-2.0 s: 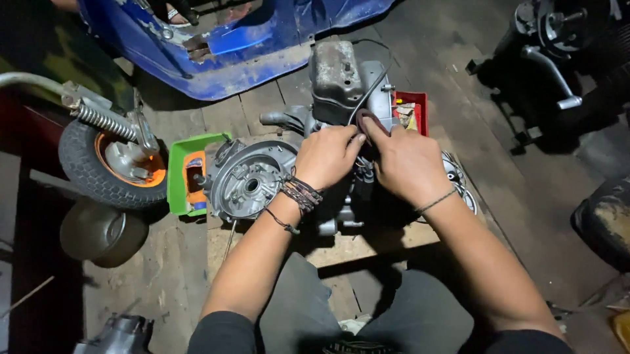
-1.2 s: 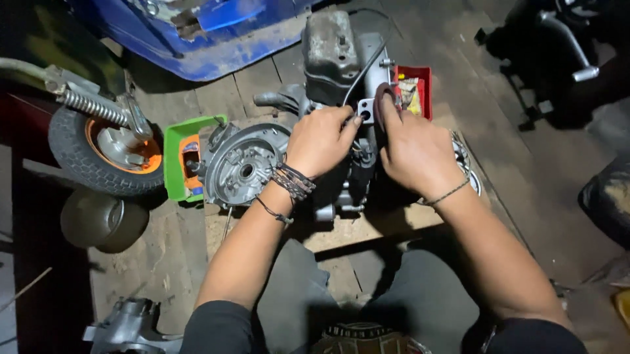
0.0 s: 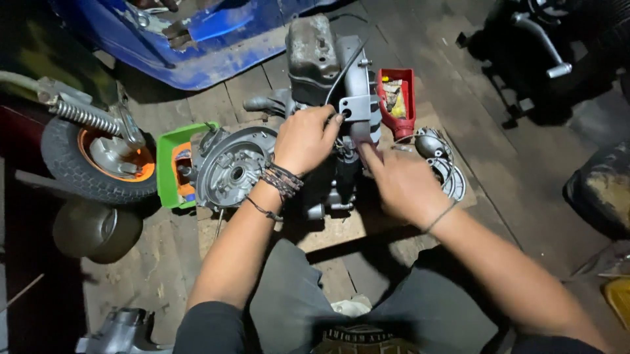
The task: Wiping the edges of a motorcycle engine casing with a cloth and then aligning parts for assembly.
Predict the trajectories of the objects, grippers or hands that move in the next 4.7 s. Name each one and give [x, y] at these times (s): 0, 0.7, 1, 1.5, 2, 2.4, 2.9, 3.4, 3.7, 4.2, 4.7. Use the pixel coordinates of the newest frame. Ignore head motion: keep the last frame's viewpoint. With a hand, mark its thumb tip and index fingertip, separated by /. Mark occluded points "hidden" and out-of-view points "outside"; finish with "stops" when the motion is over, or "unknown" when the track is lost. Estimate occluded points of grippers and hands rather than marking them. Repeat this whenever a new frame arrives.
maroon cloth: [364, 146] [365, 147] [365, 152] [352, 104] [369, 164] [397, 151] [362, 220] stops
small yellow sealant tube: hidden hidden hidden hidden hidden hidden hidden [300, 126] [306, 127] [318, 124] [337, 113]
cream tube cap: hidden hidden hidden hidden hidden hidden hidden [301, 109] [298, 111] [315, 110] [346, 94]
left hand: [335, 120]/[334, 121] [335, 119]/[335, 119] [336, 119]/[334, 119] [334, 120]/[333, 121] [337, 122]/[330, 125] [343, 115]/[325, 97] [289, 84]/[297, 77] [287, 84]/[300, 73] [257, 90]/[290, 65] [282, 96]/[313, 64] [329, 109]/[328, 96]
right hand: [383, 169]/[366, 144] [381, 185]/[372, 142] [378, 196]/[372, 145] [368, 146]/[363, 98] [373, 125]/[366, 75] [451, 82]/[443, 86] [412, 97]/[432, 115] [379, 106]/[382, 73] [338, 125]/[338, 105] [313, 123]/[319, 95] [336, 106]/[347, 82]

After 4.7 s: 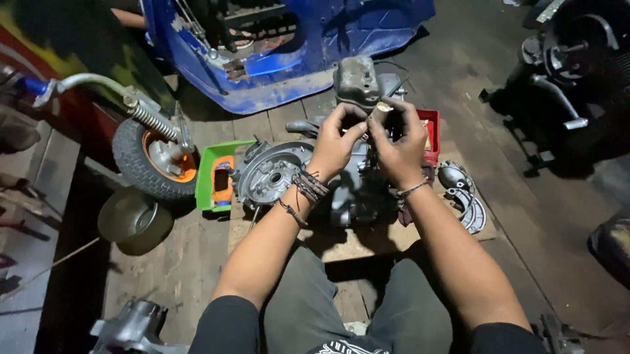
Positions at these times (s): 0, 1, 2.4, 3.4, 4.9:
small yellow sealant tube: [372, 126] [270, 148] [295, 140] [289, 154] [303, 152]
cream tube cap: [381, 111] [283, 141] [305, 135] [298, 148] [313, 146]
left hand: [365, 123]/[365, 113] [268, 153]/[267, 147] [303, 150]/[298, 142] [292, 161]/[288, 152] [304, 161]/[297, 151]
right hand: [372, 119]/[384, 100] [314, 145]/[312, 132] [315, 145]/[312, 131] [296, 149]/[298, 140] [314, 143]/[313, 132]

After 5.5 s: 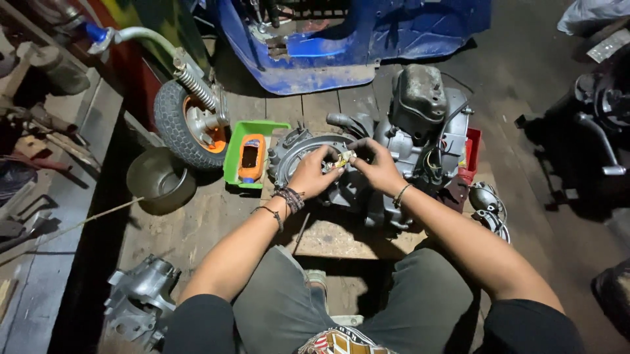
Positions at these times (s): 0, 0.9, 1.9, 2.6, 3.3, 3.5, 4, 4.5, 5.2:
right hand: [352, 159]/[351, 145] [352, 165]/[351, 152] stops

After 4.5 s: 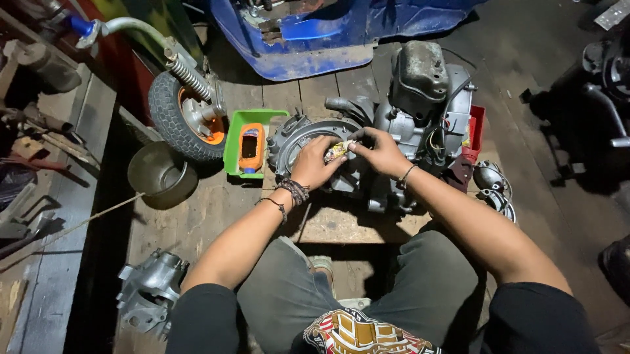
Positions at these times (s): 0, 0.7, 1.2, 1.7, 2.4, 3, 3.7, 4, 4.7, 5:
small yellow sealant tube: [336, 151] [335, 152] [334, 150] [334, 151] [328, 151] [326, 151] [332, 149] [333, 150] [331, 136] [332, 137]
cream tube cap: [349, 146] [349, 145] [349, 144] [348, 145] [339, 144] [337, 146] [338, 144] [342, 142] [350, 140] [351, 139]
left hand: [342, 160]/[339, 144] [342, 160]/[339, 144] [341, 160]/[339, 143] [341, 161]/[338, 143] [334, 158]/[331, 144] [331, 157]/[330, 142] [330, 152]/[330, 159] [329, 153]/[329, 159] [323, 145]/[327, 138] [328, 145]/[325, 132]
right hand: [350, 145]/[351, 137] [351, 145]/[352, 138] [350, 145]/[351, 136] [349, 148]/[349, 138] [338, 147]/[345, 143] [333, 152]/[338, 142] [336, 149]/[335, 139] [340, 148]/[338, 138] [334, 147]/[337, 137] [334, 144]/[339, 137]

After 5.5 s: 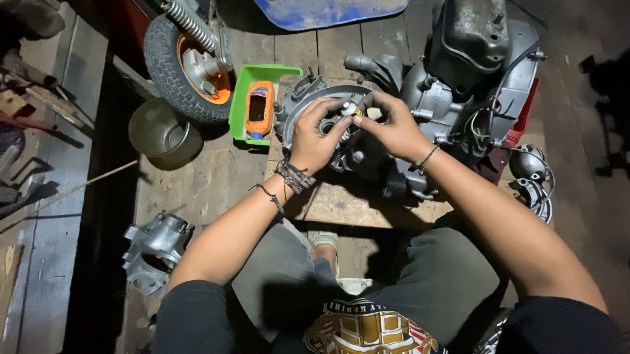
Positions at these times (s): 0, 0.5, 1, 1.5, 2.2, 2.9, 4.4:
small yellow sealant tube: [354, 111] [354, 112] [355, 115] [355, 116] [354, 117] [354, 117] [410, 85]
cream tube cap: [374, 113] [373, 116] [373, 119] [371, 120] [371, 121] [371, 121] [432, 93]
left hand: [349, 117]/[347, 102] [351, 119]/[348, 105] [353, 120]/[348, 106] [353, 121]/[348, 107] [353, 122]/[347, 108] [353, 122]/[347, 108] [336, 128]/[341, 106]
right hand: [354, 120]/[359, 112] [353, 118]/[358, 116] [352, 119]/[358, 122] [352, 123]/[357, 124] [351, 123]/[357, 125] [351, 122]/[358, 126] [415, 88]/[413, 90]

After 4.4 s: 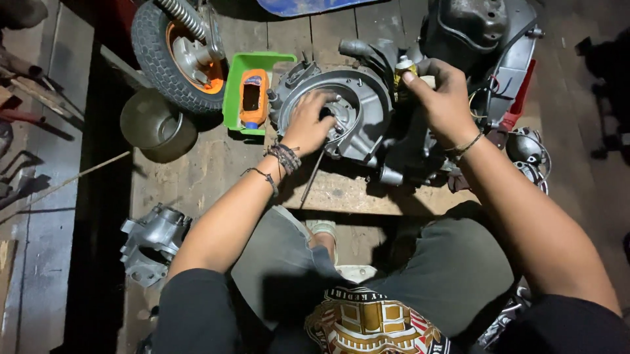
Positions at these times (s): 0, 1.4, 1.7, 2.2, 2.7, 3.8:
small yellow sealant tube: [404, 75] [400, 81] [401, 77] [393, 72] [352, 71] hidden
cream tube cap: [426, 83] [423, 88] [424, 86] [416, 80] [373, 75] [492, 65]
left hand: [330, 121]/[335, 98] [363, 152]/[353, 101] [353, 161]/[348, 102] [308, 121]/[300, 80] [293, 137]/[299, 112] [321, 122]/[331, 90]
right hand: [409, 77]/[407, 79] [405, 83]/[406, 86] [406, 81]/[404, 79] [399, 77]/[399, 78] [355, 73]/[355, 71] [478, 58]/[506, 43]

